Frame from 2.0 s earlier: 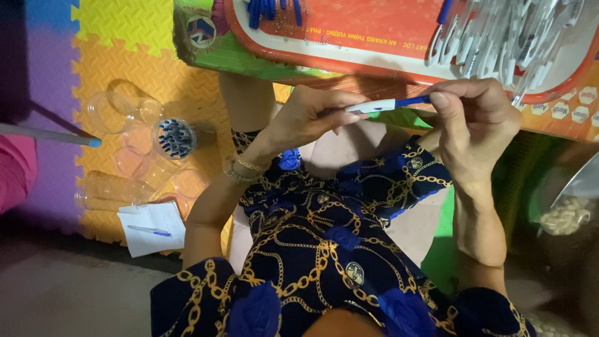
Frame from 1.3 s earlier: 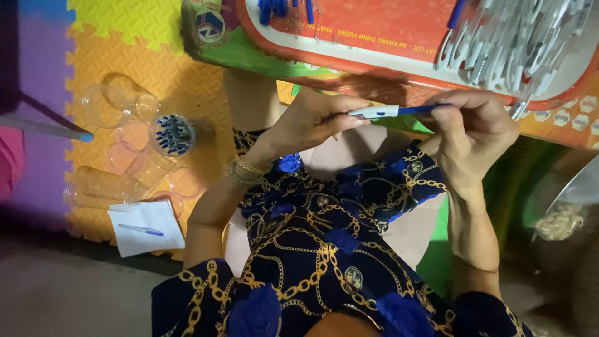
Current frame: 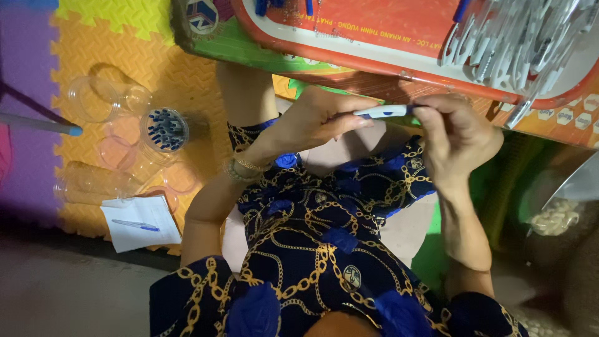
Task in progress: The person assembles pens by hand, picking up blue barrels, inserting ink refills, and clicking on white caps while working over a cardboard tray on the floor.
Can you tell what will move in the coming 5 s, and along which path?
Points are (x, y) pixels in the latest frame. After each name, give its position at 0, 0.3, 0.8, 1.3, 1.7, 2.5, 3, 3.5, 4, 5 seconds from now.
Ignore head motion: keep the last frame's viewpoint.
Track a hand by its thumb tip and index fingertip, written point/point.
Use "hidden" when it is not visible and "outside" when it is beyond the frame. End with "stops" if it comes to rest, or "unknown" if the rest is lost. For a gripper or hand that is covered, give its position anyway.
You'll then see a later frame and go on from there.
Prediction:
clear pen barrel with white clip: (363, 113) (368, 113) (269, 94) (288, 117) (279, 125) (296, 129) (312, 137) (313, 130) (323, 121) (193, 110)
blue pen plunger tube: (411, 110) (367, 93) (290, 63) (311, 89) (311, 86) (310, 82) (328, 87) (345, 92) (351, 81) (183, 77)
left hand: (366, 123)/(383, 104) (369, 121)/(386, 102) (275, 94)/(286, 77) (293, 114)/(306, 95) (285, 125)/(292, 107) (303, 117)/(312, 100) (324, 122)/(333, 105) (319, 120)/(335, 107) (331, 108)/(343, 100) (194, 111)/(201, 101)
right hand: (422, 103)/(420, 103) (401, 116)/(401, 87) (426, 99)/(435, 72) (317, 100)/(309, 77) (297, 121)/(295, 96) (328, 101)/(327, 73) (331, 108)/(340, 91) (340, 100)/(351, 81) (355, 80)/(355, 76) (401, 68)/(397, 72)

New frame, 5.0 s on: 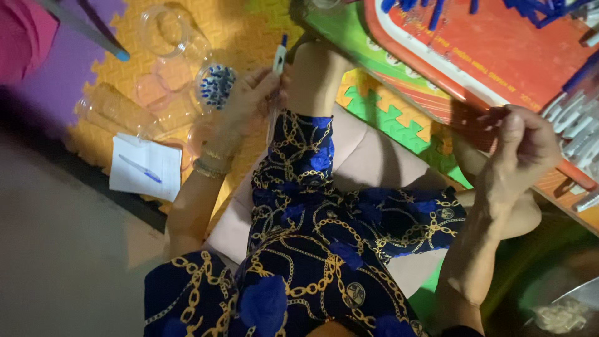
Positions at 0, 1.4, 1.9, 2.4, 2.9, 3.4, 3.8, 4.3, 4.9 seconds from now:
clear pen barrel with white clip: (277, 77) (424, 126) (449, 130) (444, 133) (450, 137) (448, 139) (447, 139) (441, 145) (440, 146)
blue pen plunger tube: (284, 41) hidden (508, 103) (496, 103) (499, 106) (501, 109) (503, 111) hidden hidden
left hand: (278, 77)/(288, 71) (447, 109)/(463, 108) (471, 119)/(485, 118) (465, 117)/(476, 117) (473, 122)/(484, 120) (470, 121)/(478, 120) (469, 124)/(478, 127) (465, 134)/(477, 136) (467, 130)/(477, 137)
right hand: (516, 113)/(502, 116) (476, 104)/(483, 96) (533, 96)/(521, 98) (515, 103)/(501, 113) (523, 98)/(515, 102) (519, 106)/(512, 104) (515, 115)/(511, 111) (502, 115)/(502, 121) (503, 120)/(492, 117)

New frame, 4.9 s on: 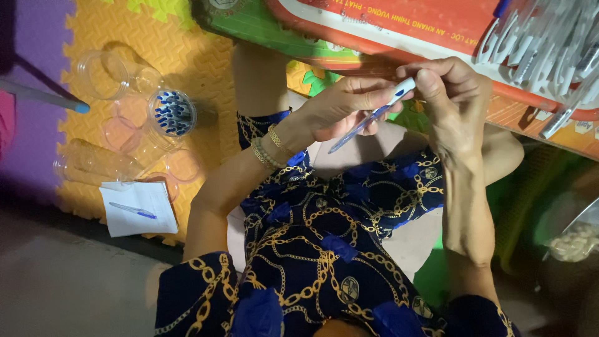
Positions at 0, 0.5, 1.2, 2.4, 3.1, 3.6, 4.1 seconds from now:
clear pen barrel with white clip: (373, 115) (250, 54) (161, 126) hidden hidden hidden hidden
left hand: (393, 92)/(409, 96) (263, 61)/(259, 47) (174, 127)/(171, 131) (176, 113)/(183, 114) (210, 109)/(196, 111) (199, 109)/(184, 91) (286, 50)/(285, 40)
right hand: (419, 73)/(412, 72) (467, 83)/(462, 76) (465, 103)/(460, 100) (520, 26)/(514, 28) unknown

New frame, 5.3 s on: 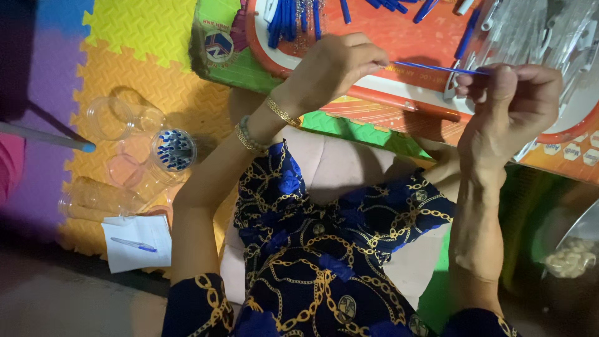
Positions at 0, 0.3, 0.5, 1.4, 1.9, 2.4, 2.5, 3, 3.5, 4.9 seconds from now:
thin blue ink refill: (440, 68) (434, 73) (429, 77) (396, 29) (388, 8) (423, 10) (425, 7) (422, 11) hidden hidden
clear pen barrel with white clip: hidden hidden hidden (474, 38) (427, 49) (411, 53) (415, 48) (409, 41) (411, 13) (400, 68)
blue pen plunger tube: (467, 33) (467, 33) (467, 33) (467, 33) (467, 33) (467, 33) (467, 33) (452, 36) (444, 38) (499, 61)
left hand: (380, 66)/(386, 61) (381, 68)/(386, 65) (386, 76)/(389, 74) (389, 59)/(383, 53) (397, 28)/(393, 24) (419, 22)/(414, 15) (424, 21)/(421, 10) (418, 26)/(423, 6) (414, 25)/outside (428, 79)/(437, 52)
right hand: (505, 68)/(510, 77) (500, 71)/(506, 78) (483, 71)/(489, 80) (451, 91)/(440, 78) (421, 45)/(423, 32) (406, 42)/(410, 27) (415, 34)/(413, 24) (453, 34)/(461, 31) (454, 50)/(450, 28) (518, 51)/(515, 56)

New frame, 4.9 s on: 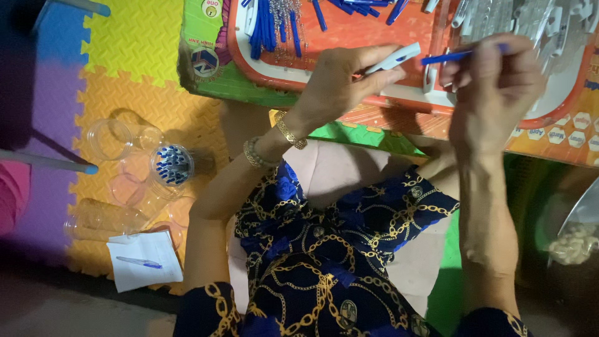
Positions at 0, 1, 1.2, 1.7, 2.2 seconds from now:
clear pen barrel with white clip: (374, 68) (370, 78) (366, 78) stops
blue pen plunger tube: (464, 54) (448, 63) (436, 65) (415, 71) (417, 67)
left hand: (401, 77)/(408, 51) (382, 88)/(393, 73) (377, 83)/(386, 74) (376, 87)/(380, 78) (373, 91)/(380, 76)
right hand: (480, 43)/(479, 48) (465, 57)/(456, 47) (450, 63)/(448, 45) (432, 64)/(444, 66) (434, 62)/(447, 60)

